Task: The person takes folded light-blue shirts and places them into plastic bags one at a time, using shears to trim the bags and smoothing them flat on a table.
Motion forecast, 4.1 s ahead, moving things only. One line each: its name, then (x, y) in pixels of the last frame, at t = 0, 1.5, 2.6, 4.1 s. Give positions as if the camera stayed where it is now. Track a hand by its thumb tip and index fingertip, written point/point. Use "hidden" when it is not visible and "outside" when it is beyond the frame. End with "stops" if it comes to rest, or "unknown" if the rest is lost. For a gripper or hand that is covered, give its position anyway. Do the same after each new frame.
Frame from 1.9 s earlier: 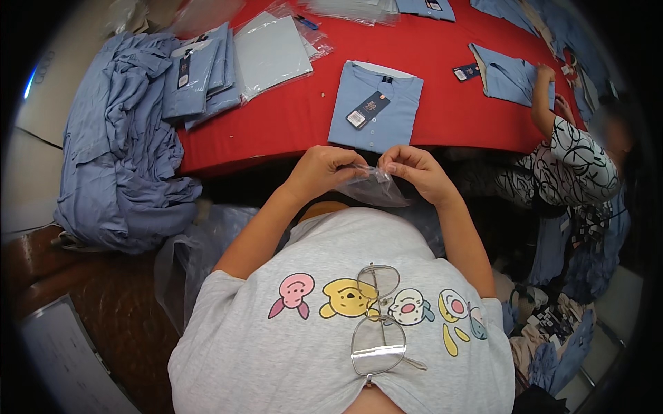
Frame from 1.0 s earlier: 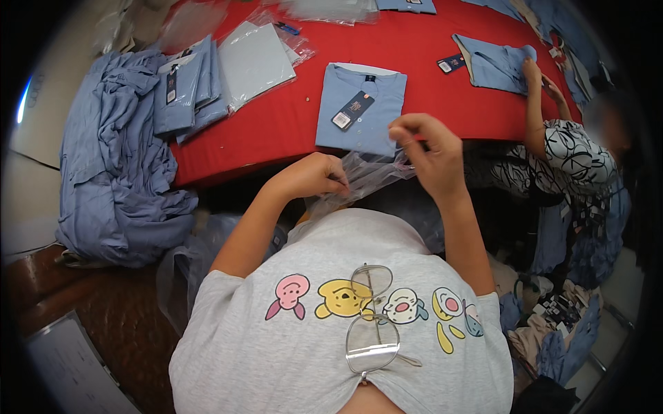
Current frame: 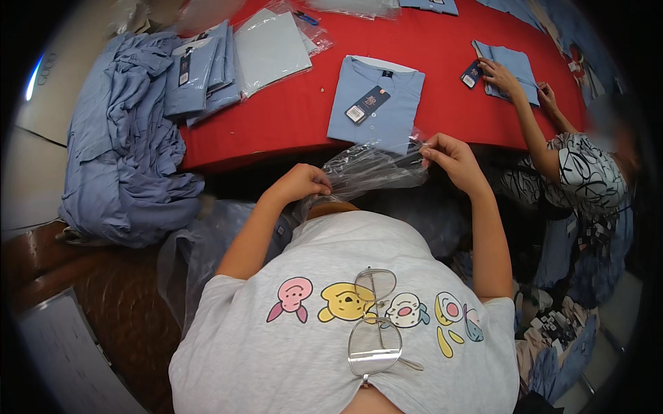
clear plastic bag: (370, 171) (369, 201) (378, 175) (378, 166)
left hand: (327, 194)/(329, 190) (366, 210)/(375, 194) (348, 177)/(347, 173) (352, 139)/(353, 135)
right hand: (426, 150)/(425, 153) (393, 196)/(378, 188) (412, 154)/(412, 151) (421, 150)/(423, 149)

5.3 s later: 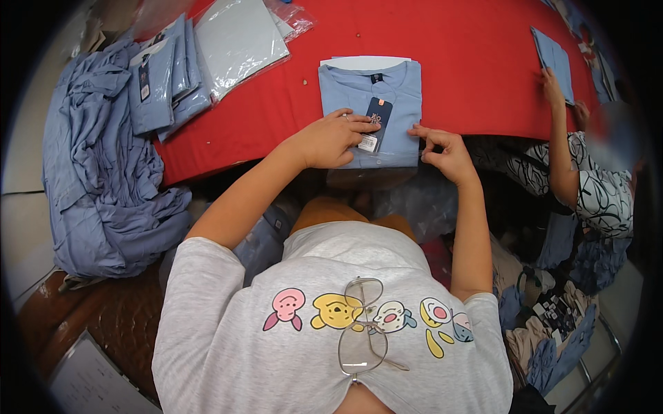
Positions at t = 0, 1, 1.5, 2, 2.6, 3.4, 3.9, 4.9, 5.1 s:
folded light-blue shirt with tag: (371, 114) (372, 114) (378, 117) (375, 110) (392, 53) (370, 24) (371, 16) (364, 65) (364, 66)
clear plastic bag: (371, 160) (373, 133) (377, 128) (375, 122) (387, 50) (374, 36) (376, 36) (362, 80) (361, 81)
left hand: (346, 151)/(349, 147) (337, 100)/(334, 98) (348, 55)/(344, 52) (351, 78)/(339, 65) (340, 104)/(357, 93) (376, 74)/(385, 55) (377, 54)/(389, 42) (324, 152)/(337, 126) (301, 132)/(306, 122)
right hand: (426, 155)/(430, 154) (421, 103)/(427, 101) (428, 66)/(431, 69) (410, 88)/(407, 79) (462, 107)/(460, 95) (389, 153)/(386, 161) (365, 129)/(379, 96) (387, 151)/(368, 132) (386, 150)/(377, 136)

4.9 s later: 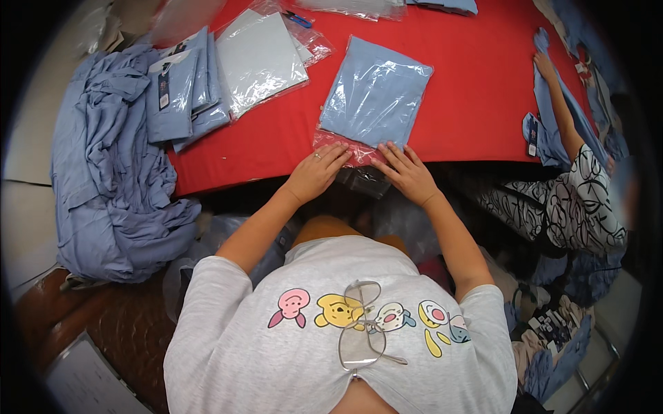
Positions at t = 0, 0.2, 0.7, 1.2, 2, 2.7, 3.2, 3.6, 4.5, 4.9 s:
folded light-blue shirt with tag: (376, 94) (377, 95) (377, 97) (377, 102) (383, 97) (386, 88) (379, 114) (380, 114) (363, 146) (362, 148)
clear plastic bag: (373, 108) (373, 109) (377, 99) (377, 102) (383, 97) (386, 88) (379, 114) (380, 114) (363, 146) (362, 148)
left hand: (335, 174)/(349, 150) (315, 154)/(320, 145) (323, 129)/(322, 128) (334, 117)/(336, 104) (380, 113)/(388, 84) (354, 102)/(354, 90) (319, 131)/(335, 139) (337, 142)/(338, 145) (323, 180)/(328, 181) (328, 179)/(333, 183)
right hand: (393, 175)/(377, 157) (393, 175)/(385, 161) (410, 154)/(403, 154) (412, 135)/(422, 128) (381, 126)/(393, 99) (405, 67)/(410, 55) (428, 179)/(428, 167) (414, 158)/(409, 158) (379, 195)/(382, 186) (373, 189)/(378, 180)

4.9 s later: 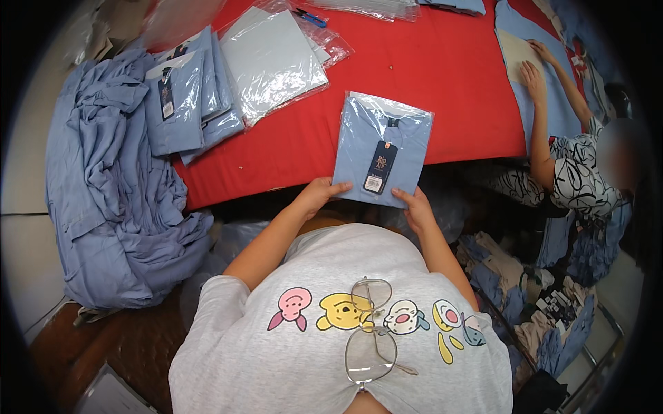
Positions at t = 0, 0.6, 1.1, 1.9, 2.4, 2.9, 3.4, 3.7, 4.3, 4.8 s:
folded light-blue shirt with tag: (381, 150) (366, 156) (167, 91) (182, 83) (181, 89) stops
clear plastic bag: (381, 150) (366, 156) (167, 91) (182, 83) (181, 89) stops
folded light-blue shirt with tag: (454, 5) (454, 5) (454, 5) (454, 5) outside outside (407, 117) stops
left hand: (350, 183)/(353, 185) (346, 170)/(348, 152) (188, 124)/(153, 99) (218, 121)/(171, 95) (263, 150)/(238, 128) (297, 161)/(286, 142) (339, 159)/(341, 146) (362, 156)/(354, 143) (398, 148)/(390, 114) (393, 145)/(384, 112)
right hand: (393, 190)/(395, 179) (397, 195)/(394, 181) (371, 186)/(370, 169) (421, 141)/(421, 132) (473, 11)/(467, 12) (442, 7)/(441, 11) (404, 157)/(397, 160) (404, 167)/(400, 171) (421, 141)/(433, 129) (430, 124)/(433, 121)

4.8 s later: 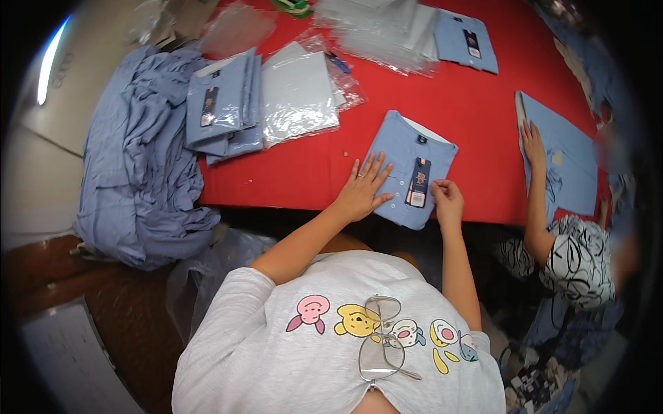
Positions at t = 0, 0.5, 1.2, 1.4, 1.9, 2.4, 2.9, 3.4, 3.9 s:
clear plastic bag: hidden (222, 28) (219, 35) (208, 36) (308, 40) (379, 166) (393, 231) (388, 227) (367, 207)
left hand: (390, 196)/(389, 164) (285, 174)/(276, 157) (284, 185)/(279, 168) (283, 185)/(279, 169) (293, 171)/(292, 165) (372, 144)/(394, 119) (401, 195)/(407, 171) (386, 185)/(392, 177) (376, 184)/(393, 178)
right hand: (433, 183)/(437, 181) (339, 104)/(341, 102) (244, 44)/(246, 43) (247, 19)/(248, 20) (421, 65)/(412, 61) (373, 251)/(384, 250) (423, 216)/(429, 196) (415, 185)/(416, 184) (389, 181)/(389, 170)

